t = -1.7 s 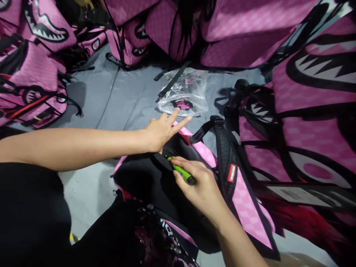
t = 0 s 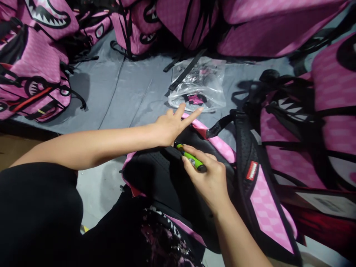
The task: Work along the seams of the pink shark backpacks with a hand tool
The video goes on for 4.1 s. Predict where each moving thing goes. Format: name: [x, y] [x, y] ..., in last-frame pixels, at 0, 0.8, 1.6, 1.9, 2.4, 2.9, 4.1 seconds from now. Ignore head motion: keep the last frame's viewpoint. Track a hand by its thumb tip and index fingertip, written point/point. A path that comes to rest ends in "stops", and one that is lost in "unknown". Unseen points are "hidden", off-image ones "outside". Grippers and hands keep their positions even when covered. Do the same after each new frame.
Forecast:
green pen-shaped hand tool: [191, 159] [191, 158] [188, 154] [205, 152] hidden hidden [194, 148]
pink shark backpack: [197, 185] [192, 184] [189, 178] [183, 180] [177, 158] [175, 157] [180, 181]
small black and pink tag: hidden hidden hidden hidden [194, 101] [193, 101] [185, 144]
left hand: [169, 142]/[200, 109] [170, 134]/[200, 113] [171, 132]/[198, 113] [168, 132]/[197, 112] [166, 136]/[195, 112] [164, 137]/[195, 111] [158, 146]/[157, 125]
right hand: [184, 157]/[181, 147] [182, 154]/[180, 145] [181, 152]/[179, 145] [202, 148]/[195, 144] [198, 104]/[192, 98] [198, 100]/[195, 102] [195, 151]/[185, 149]

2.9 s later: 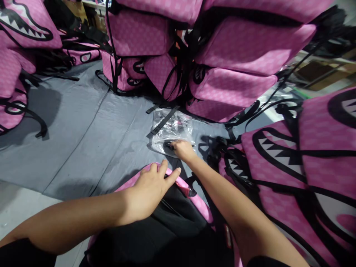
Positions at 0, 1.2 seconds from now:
pink shark backpack: [161, 226] [167, 264]
small black and pink tag: [171, 146] [169, 205]
left hand: [147, 192]/[178, 168] [143, 212]/[142, 180]
right hand: [175, 146]/[173, 147] [181, 215]/[169, 209]

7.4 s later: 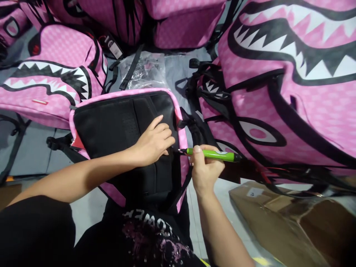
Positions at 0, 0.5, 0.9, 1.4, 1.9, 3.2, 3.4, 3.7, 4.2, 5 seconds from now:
green pen-shaped hand tool: [211, 154] [203, 153] [200, 151] [198, 149] [201, 147] [198, 137] [200, 136] [208, 153] [175, 261] [175, 207]
pink shark backpack: [131, 145] [128, 143] [126, 141] [124, 140] [125, 140] [124, 136] [126, 137] [132, 161] [134, 251] [146, 192]
left hand: [170, 150]/[168, 144] [171, 150]/[166, 149] [171, 149]/[166, 149] [170, 148]/[166, 148] [170, 147]/[165, 148] [169, 145]/[166, 147] [171, 148]/[167, 146] [159, 146]/[155, 137] [140, 201]/[134, 201] [152, 158]/[174, 119]
right hand: [195, 145]/[197, 149] [183, 146]/[183, 149] [181, 145]/[182, 149] [180, 142]/[181, 148] [182, 140]/[182, 147] [177, 137]/[180, 142] [177, 138]/[180, 144] [186, 149]/[186, 143] [154, 224]/[138, 227] [161, 190]/[159, 184]

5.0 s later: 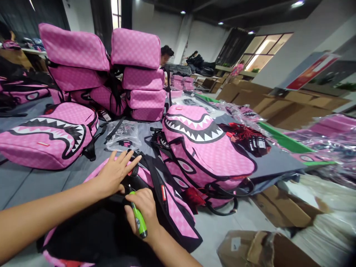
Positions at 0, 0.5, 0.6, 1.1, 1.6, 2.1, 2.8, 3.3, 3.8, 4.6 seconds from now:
green pen-shaped hand tool: [137, 216] [147, 198] [145, 191] [140, 185] [138, 183] [135, 182] [138, 185] stops
pink shark backpack: [117, 219] [129, 213] [127, 210] [126, 201] [122, 200] [124, 198] stops
left hand: [125, 188]/[139, 157] [128, 178]/[135, 156] [128, 177]/[135, 156] [128, 171]/[135, 155] [129, 169]/[135, 155] [131, 170]/[137, 155] [128, 166]/[135, 156] [135, 170]/[137, 157] [130, 167]/[136, 156] [134, 169]/[138, 156]
right hand: [128, 204]/[127, 198] [138, 196]/[136, 188] [135, 192]/[133, 187] [134, 188]/[132, 183] [133, 184]/[131, 180] [128, 183]/[129, 180] [131, 182]/[132, 182] stops

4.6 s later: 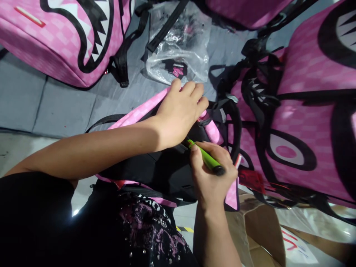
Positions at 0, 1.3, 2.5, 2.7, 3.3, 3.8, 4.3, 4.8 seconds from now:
green pen-shaped hand tool: [206, 157] [184, 178] [168, 152] [167, 148] [164, 145] [165, 145] [167, 145] [168, 146]
pink shark backpack: [168, 154] [180, 185] [172, 169] [170, 168] [168, 168] [167, 164] stops
left hand: [197, 126]/[211, 101] [147, 136]/[195, 94] [140, 123]/[174, 85] [141, 122]/[174, 86] [141, 120]/[173, 86] stops
right hand: [193, 145]/[192, 143] [174, 172]/[171, 168] [159, 150]/[158, 140] [156, 145]/[156, 136] [154, 142]/[156, 133] [158, 144]/[159, 136] [158, 143]/[159, 135] [157, 141]/[158, 133]

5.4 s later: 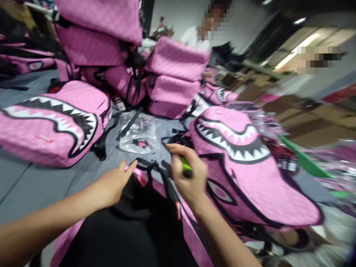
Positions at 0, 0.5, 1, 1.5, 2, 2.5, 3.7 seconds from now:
green pen-shaped hand tool: [185, 167] [159, 143] [158, 144] [163, 155] [183, 196] [158, 200] [136, 199]
pink shark backpack: [133, 226] [144, 191] [144, 194] [144, 199] outside outside [126, 227]
small black and pink tag: hidden [141, 140] [139, 145] [145, 142] [143, 181] [142, 192] hidden
right hand: [172, 158]/[166, 151] [145, 142]/[144, 138] [141, 148]/[143, 147] [150, 144]/[146, 143] [166, 182]/[159, 168] [156, 197]/[146, 189] [140, 202]/[127, 195]

